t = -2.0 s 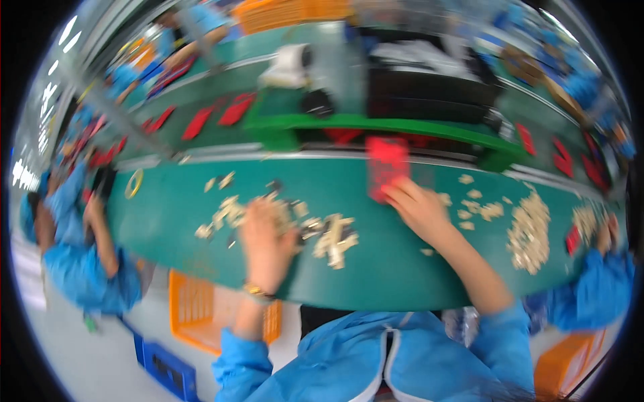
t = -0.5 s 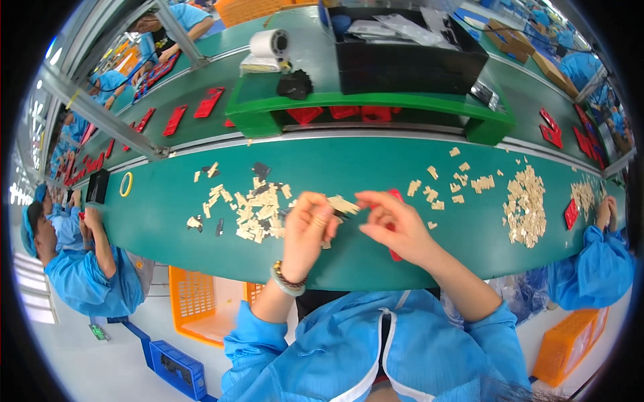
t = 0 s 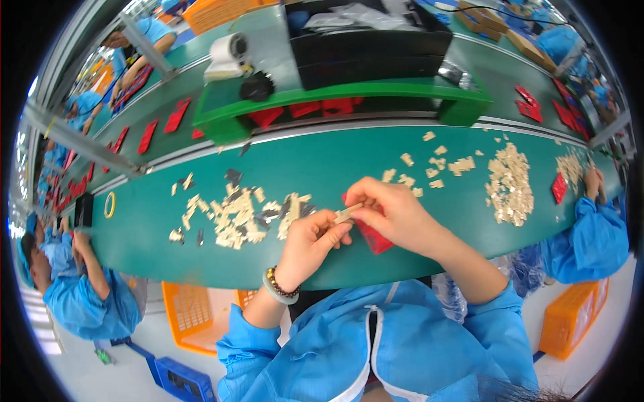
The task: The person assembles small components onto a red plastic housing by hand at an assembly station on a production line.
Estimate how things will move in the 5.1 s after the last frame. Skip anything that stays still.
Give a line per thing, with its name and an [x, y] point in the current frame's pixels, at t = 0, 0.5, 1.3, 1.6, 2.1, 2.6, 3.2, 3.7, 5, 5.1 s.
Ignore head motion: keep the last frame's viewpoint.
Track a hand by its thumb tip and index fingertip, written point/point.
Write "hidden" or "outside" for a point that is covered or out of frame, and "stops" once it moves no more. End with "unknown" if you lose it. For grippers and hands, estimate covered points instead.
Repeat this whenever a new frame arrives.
small black adhesive component: [347, 212] [358, 221] [383, 232] [385, 234] [372, 208] [362, 188] [364, 196] [367, 192] hidden hidden
left hand: [347, 230]/[348, 220] [357, 229]/[364, 226] [373, 242]/[380, 230] [375, 241]/[379, 231] [369, 223]/[373, 208] [360, 224]/[363, 206] [374, 237]/[368, 214] [370, 236]/[368, 215] [372, 211]/[368, 191] [372, 208]/[367, 187]
right hand: [355, 207]/[351, 199] [365, 226]/[362, 213] [387, 241]/[395, 230] [391, 236]/[399, 226] [414, 218]/[416, 209] [366, 191]/[368, 189] [368, 193]/[369, 193] [365, 192]/[371, 194] [398, 197]/[398, 180] [441, 160]/[441, 148]

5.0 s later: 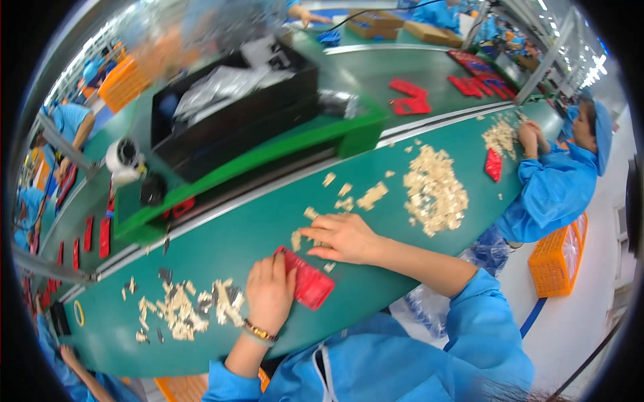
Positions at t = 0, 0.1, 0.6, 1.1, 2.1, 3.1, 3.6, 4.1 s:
red plastic housing: [411, 107] [411, 107] [413, 105] [459, 117] [283, 290] stops
loose bunch of beige backing paper scraps: [344, 206] [344, 206] [344, 206] [344, 206] [376, 199] stops
left hand: [293, 271]/[282, 255] [292, 269]/[280, 251] [298, 270]/[289, 248] [312, 323]/[308, 298] [168, 237]/[166, 234] [268, 292]/[263, 286] [276, 291]/[275, 283] [275, 298]/[275, 293]
right hand: [314, 249]/[309, 233] [350, 194]/[346, 182] [432, 102]/[424, 90] [460, 123]/[461, 114] [359, 210]/[352, 180] [278, 285]/[265, 273] [279, 283]/[277, 276] [285, 291]/[276, 284]

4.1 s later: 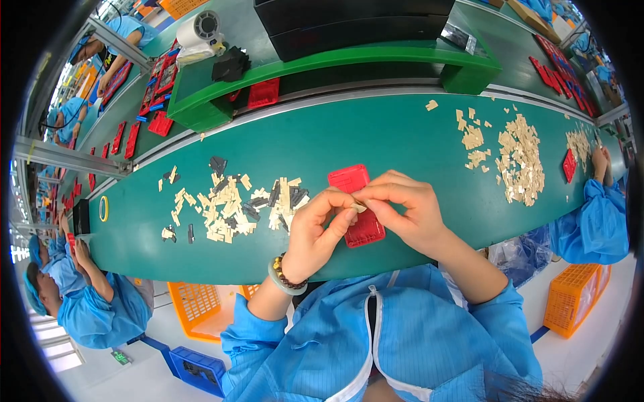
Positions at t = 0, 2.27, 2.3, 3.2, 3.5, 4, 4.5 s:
red plastic housing: [356, 206] [363, 209] [364, 209] [362, 207] [355, 210] [361, 212] [355, 136]
small black adhesive component: [358, 206] [351, 175] [351, 175] hidden hidden hidden hidden
left hand: [351, 211]/[352, 206] [362, 223]/[355, 194] [362, 222]/[355, 194] [362, 204]/[357, 169] [359, 207]/[351, 172] [362, 205]/[354, 168] [333, 177]/[350, 150]
right hand: [366, 206]/[360, 196] [356, 170]/[359, 172] [356, 170]/[358, 172] [408, 165]/[404, 147] [468, 54]/[468, 37] [447, 43]/[446, 33] [506, 141]/[508, 117]

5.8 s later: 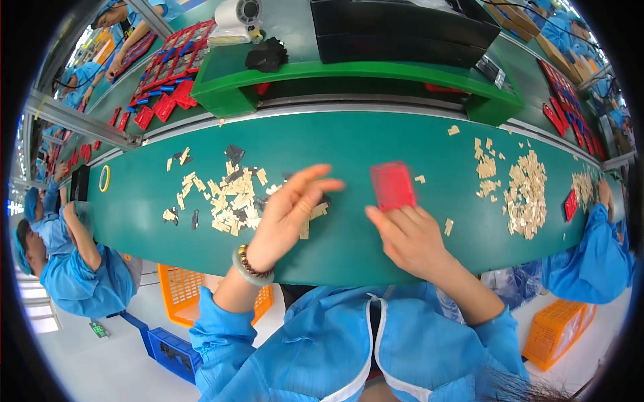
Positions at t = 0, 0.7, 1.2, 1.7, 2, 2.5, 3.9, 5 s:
small black adhesive component: hidden [380, 292] [385, 311] [395, 281] [396, 240] hidden hidden [373, 171]
left hand: [318, 191]/[330, 172] [336, 292]/[346, 281] [348, 366]/[373, 364] [385, 294]/[394, 278] [385, 248]/[391, 250] [382, 269]/[379, 268] [361, 193]/[363, 158] [379, 220]/[378, 197]
right hand: [384, 240]/[363, 212] [425, 268]/[417, 253] [404, 320]/[396, 308] [401, 286]/[397, 280] [401, 247]/[406, 230] [398, 243]/[392, 235] [384, 211]/[372, 192] [378, 167]/[376, 140]

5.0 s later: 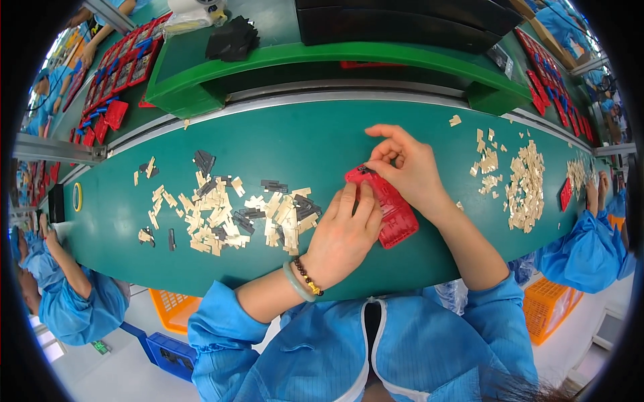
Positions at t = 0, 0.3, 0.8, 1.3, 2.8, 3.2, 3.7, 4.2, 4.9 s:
red plastic housing: [383, 206] [383, 205] [383, 204] [382, 205] [380, 206] [381, 233] [396, 254] hidden hidden
red plastic housing: hidden hidden hidden hidden [546, 103] [508, 84] [548, 118] [465, 209] [368, 204]
small black adhesive component: [365, 170] [371, 165] [371, 168] [364, 170] hidden hidden [385, 218] hidden hidden
left hand: [373, 222]/[372, 199] [373, 222]/[373, 199] [372, 221]/[372, 198] [370, 221]/[372, 197] [367, 184]/[363, 160] [377, 259]/[383, 221] [378, 290]/[390, 273] [272, 186]/[275, 170] [381, 208]/[373, 194]
right hand: [371, 164]/[367, 133] [374, 158]/[373, 129] [373, 161]/[373, 134] [368, 165]/[368, 139] [479, 171]/[490, 141] [525, 101]/[525, 87] [546, 120]/[552, 103] [443, 242]/[436, 240] [382, 185]/[379, 153]

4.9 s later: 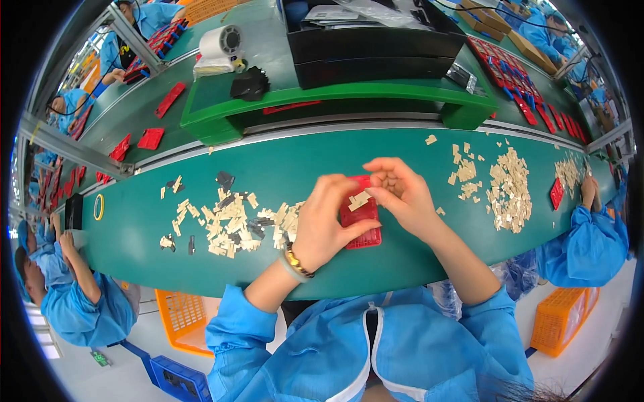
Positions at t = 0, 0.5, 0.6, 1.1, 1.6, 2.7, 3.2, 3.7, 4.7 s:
small black adhesive component: [359, 200] [362, 205] [366, 210] [373, 221] [375, 234] [360, 177] [358, 181] hidden hidden
left hand: [370, 212]/[361, 198] [358, 214]/[360, 209] [361, 216]/[363, 208] [368, 230]/[368, 227] [366, 236]/[367, 230] [359, 218]/[361, 198] [364, 219]/[361, 197] [357, 218]/[356, 196] [361, 201]/[359, 176]
right hand: [369, 193]/[364, 168] [370, 205]/[367, 199] [372, 210]/[369, 203] [379, 227]/[376, 215] [388, 225]/[393, 215] [363, 175]/[365, 179] [361, 177]/[365, 180] [355, 180]/[356, 179] [433, 195]/[430, 178]

